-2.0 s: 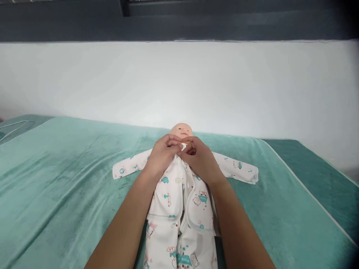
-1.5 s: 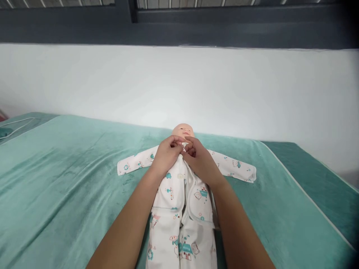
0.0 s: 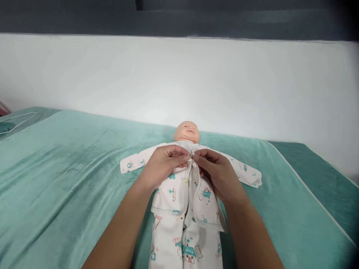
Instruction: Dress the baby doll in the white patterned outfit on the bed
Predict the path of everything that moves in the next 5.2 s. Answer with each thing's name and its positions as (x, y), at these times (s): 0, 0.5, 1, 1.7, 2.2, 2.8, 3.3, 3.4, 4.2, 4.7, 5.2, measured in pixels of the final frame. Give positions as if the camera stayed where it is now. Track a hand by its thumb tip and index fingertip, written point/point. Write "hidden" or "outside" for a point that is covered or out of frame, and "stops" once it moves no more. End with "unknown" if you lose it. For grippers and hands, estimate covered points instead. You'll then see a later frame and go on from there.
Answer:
left hand: (192, 156)/(189, 157) (191, 157)/(188, 156) (192, 163)/(185, 155) (187, 151)/(196, 143) (187, 151)/(193, 143) (182, 164)/(181, 168) (186, 184)/(183, 184) (185, 182)/(182, 183) (189, 188)/(185, 186) (188, 185)/(183, 185) (191, 186)/(188, 186)
right hand: (194, 154)/(193, 160) (193, 154)/(191, 163) (191, 157)/(187, 158) (199, 151)/(197, 143) (195, 152)/(189, 148) (192, 174)/(201, 180) (192, 186)/(205, 198) (192, 183)/(203, 195) (192, 180)/(199, 192) (189, 181)/(196, 194) (190, 184)/(195, 194)

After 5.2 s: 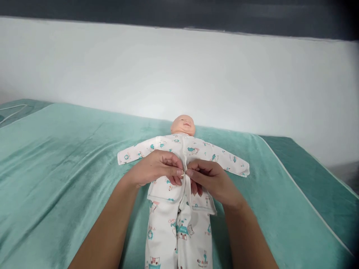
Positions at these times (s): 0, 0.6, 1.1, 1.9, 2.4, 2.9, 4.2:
right hand: (185, 170)/(189, 180) (187, 164)/(188, 176) (187, 164)/(189, 175) (184, 175)/(188, 178) (184, 173)/(185, 178) stops

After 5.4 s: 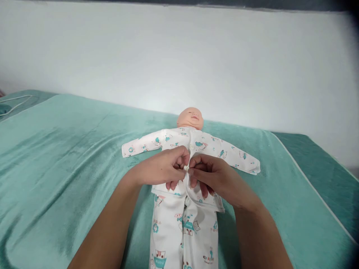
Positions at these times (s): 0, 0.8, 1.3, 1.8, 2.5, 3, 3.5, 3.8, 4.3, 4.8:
left hand: (180, 175)/(185, 166) (189, 165)/(185, 165) (190, 164)/(187, 165) (194, 166)/(187, 163) (186, 167)/(187, 164) (186, 171)/(187, 167) (186, 149)/(189, 152) (182, 141)/(190, 138) (189, 147)/(197, 137) (188, 145)/(195, 136)
right hand: (189, 170)/(191, 172) (190, 169)/(193, 172) (190, 168)/(191, 171) (190, 168)/(192, 170) (190, 165)/(191, 165) (190, 164)/(191, 166) (198, 159)/(196, 163) (210, 147)/(210, 148) (205, 153)/(194, 161) (206, 149)/(200, 144)

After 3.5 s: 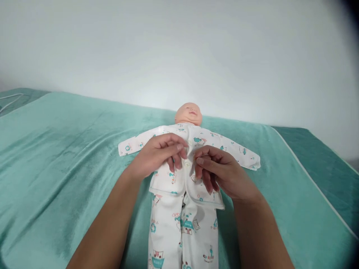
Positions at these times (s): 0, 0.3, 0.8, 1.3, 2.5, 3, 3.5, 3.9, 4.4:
white patterned baby shirt: (188, 155) (188, 154) (188, 153) (188, 154) (187, 162) (187, 162) (188, 163) (188, 165) (186, 154)
left hand: (184, 146)/(187, 149) (180, 138)/(188, 134) (187, 144)/(195, 134) (186, 142)/(193, 132) (152, 192)/(155, 189) (147, 196)/(149, 196) (146, 198)/(148, 197) (149, 197)/(149, 196) (128, 159)/(122, 145)
right hand: (196, 156)/(194, 160) (209, 144)/(209, 144) (204, 150)/(192, 159) (204, 145)/(198, 141) (189, 213)/(179, 195) (192, 200)/(183, 196) (195, 205)/(186, 199) (202, 223)/(194, 217) (236, 192)/(233, 183)

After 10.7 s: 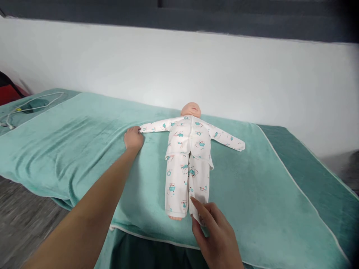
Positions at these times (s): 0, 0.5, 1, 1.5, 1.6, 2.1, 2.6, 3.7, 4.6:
right hand: (197, 216)/(191, 200) (199, 215)/(193, 213) (198, 222)/(190, 212) (197, 223)/(187, 209) (197, 223)/(188, 209) (197, 225)/(191, 215) (204, 198)/(201, 190) (195, 159)/(191, 156) (180, 141)/(175, 143)

